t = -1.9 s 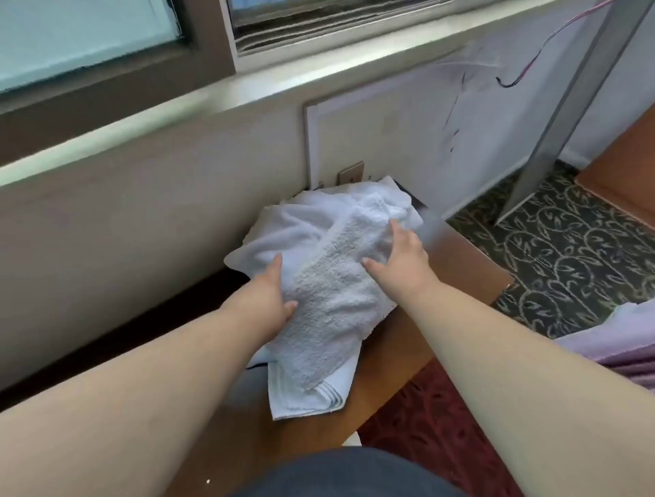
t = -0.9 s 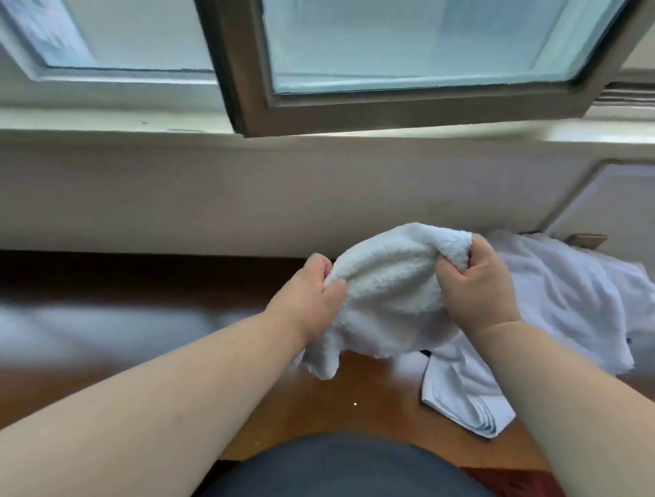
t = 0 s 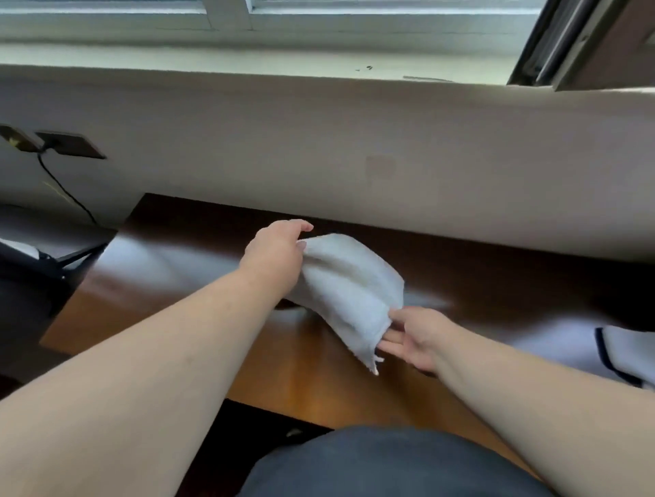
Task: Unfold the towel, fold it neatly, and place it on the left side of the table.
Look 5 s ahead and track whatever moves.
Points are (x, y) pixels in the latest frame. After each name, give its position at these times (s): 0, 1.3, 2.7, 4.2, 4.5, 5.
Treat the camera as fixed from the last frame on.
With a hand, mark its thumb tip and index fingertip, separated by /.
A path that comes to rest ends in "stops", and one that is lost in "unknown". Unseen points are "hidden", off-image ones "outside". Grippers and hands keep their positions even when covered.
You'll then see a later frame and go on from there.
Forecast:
white terry towel: (346, 290) (254, 265) (287, 255) (402, 265) (372, 276) (335, 292)
left hand: (300, 239)/(309, 226) (208, 230)/(207, 227) (322, 325)/(348, 298) (474, 342)/(494, 298) (445, 321)/(464, 291) (278, 300)/(281, 265)
right hand: (390, 320)/(381, 312) (399, 283)/(407, 269) (395, 356)/(395, 340) (501, 399)/(519, 420) (507, 411)/(539, 383) (350, 333)/(364, 311)

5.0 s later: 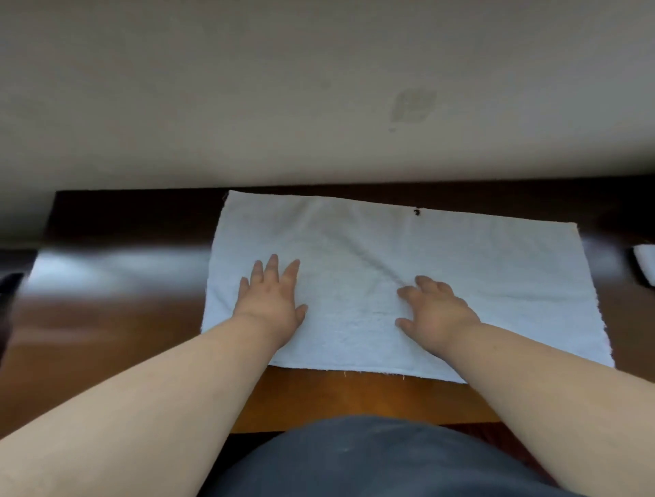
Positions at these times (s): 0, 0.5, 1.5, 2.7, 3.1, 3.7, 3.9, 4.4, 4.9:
white terry towel: (394, 282) (380, 299) (380, 299) (528, 322) (547, 313) (507, 308) (446, 303) (301, 293) (282, 291)
left hand: (304, 300)/(294, 256) (246, 302)/(237, 261) (286, 329)/(302, 260) (551, 215)/(543, 205) (562, 209)/(557, 206) (481, 167)/(480, 169) (411, 175)/(420, 157) (262, 163)/(260, 147) (212, 219)/(210, 203)
right hand: (399, 317)/(402, 285) (310, 352)/(304, 301) (408, 370)/(416, 312) (596, 371)/(609, 367) (591, 366)/(602, 361) (511, 382)/(510, 377) (438, 390)/(443, 393) (251, 379)/(248, 377) (189, 378)/(191, 364)

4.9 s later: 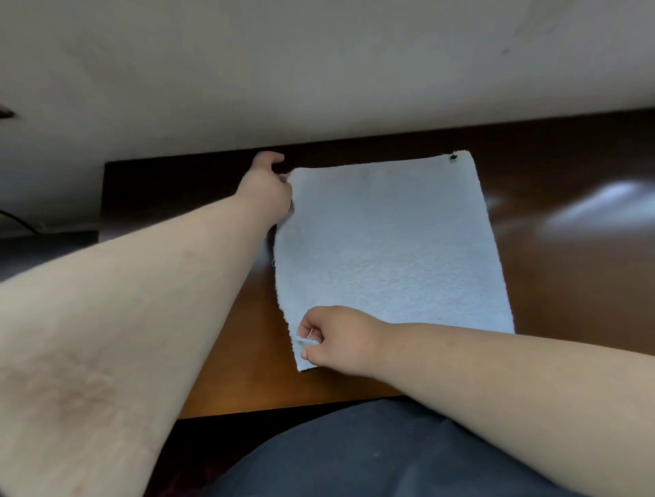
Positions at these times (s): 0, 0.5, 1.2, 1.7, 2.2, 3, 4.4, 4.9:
white terry towel: (389, 251) (382, 247) (383, 239) (390, 249) (387, 249) (392, 261) (401, 222) (393, 217)
left hand: (288, 180)/(284, 162) (290, 197)/(270, 172) (403, 264)/(372, 244) (372, 265)/(364, 236) (325, 292)/(305, 253) (319, 372)/(307, 357) (291, 174)/(282, 167) (303, 185)/(274, 160)
right hand: (303, 348)/(298, 334) (358, 280)/(349, 271) (466, 223)/(453, 188) (450, 287)/(460, 281) (420, 271)/(422, 228) (496, 368)/(493, 342) (507, 155)/(510, 142) (476, 168)/(500, 145)

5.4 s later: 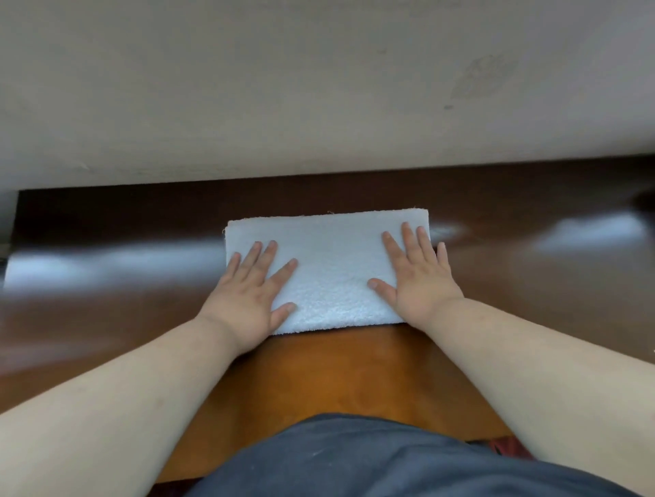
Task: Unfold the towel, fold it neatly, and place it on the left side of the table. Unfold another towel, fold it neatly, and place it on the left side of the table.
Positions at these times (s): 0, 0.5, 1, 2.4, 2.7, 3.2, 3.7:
white terry towel: (333, 272) (339, 273) (239, 271) (62, 256) (62, 256) hidden hidden
left hand: (292, 300)/(290, 255) (313, 344)/(311, 300) (224, 346)/(217, 302) (108, 311)/(108, 262) (284, 331)/(292, 275) (654, 488)/outside outside
right hand: (372, 276)/(389, 231) (396, 341)/(388, 289) (297, 340)/(293, 280) (190, 315)/(204, 250) (396, 368)/(434, 306) outside outside

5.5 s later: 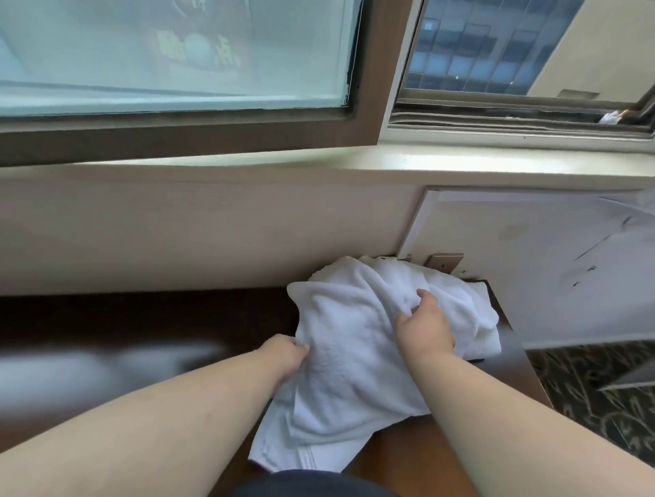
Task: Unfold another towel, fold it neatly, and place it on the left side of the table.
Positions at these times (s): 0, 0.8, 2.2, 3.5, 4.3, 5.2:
smooth white towel: (368, 338) (372, 321) outside outside (59, 418) (65, 408)
left hand: (308, 343)/(301, 350) (312, 359)/(309, 361) outside outside (87, 327)/(103, 312) (88, 369)/(113, 314)
right hand: (405, 310)/(422, 288) (343, 350)/(352, 317) outside outside/(17, 333) (71, 384)/(118, 371) (70, 430)/(75, 434)

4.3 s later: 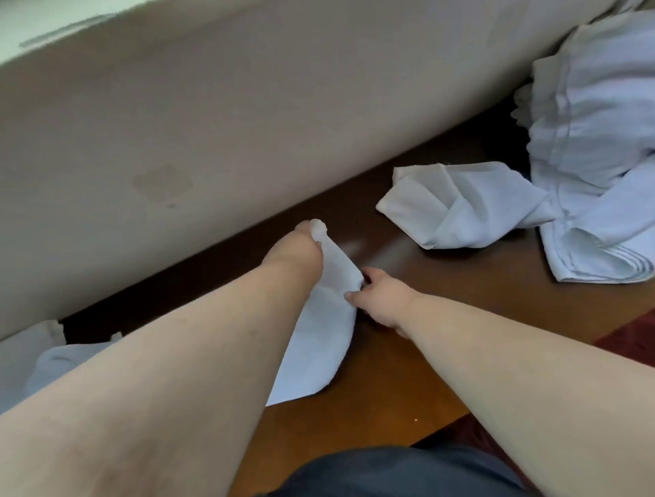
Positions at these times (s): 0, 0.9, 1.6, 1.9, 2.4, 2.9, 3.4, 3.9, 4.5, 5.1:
smooth white towel: (315, 333) (316, 323) (327, 344) (243, 329) (240, 351) (201, 424) (132, 468) (126, 461) (134, 469) (175, 408)
left hand: (315, 239)/(307, 223) (334, 277)/(316, 222) (360, 257)/(342, 220) (315, 320)/(306, 285) (206, 465)/(205, 415) (100, 435)/(100, 425) (24, 477)/(38, 475) outside outside (125, 455)/(143, 430)
right hand: (345, 290)/(360, 269) (383, 323)/(385, 325) (392, 374)/(379, 322) (389, 378)/(366, 328) (256, 373)/(279, 354) (87, 420)/(81, 381) (46, 411)/(41, 418) outside (30, 402)/(21, 380) (231, 384)/(241, 341)

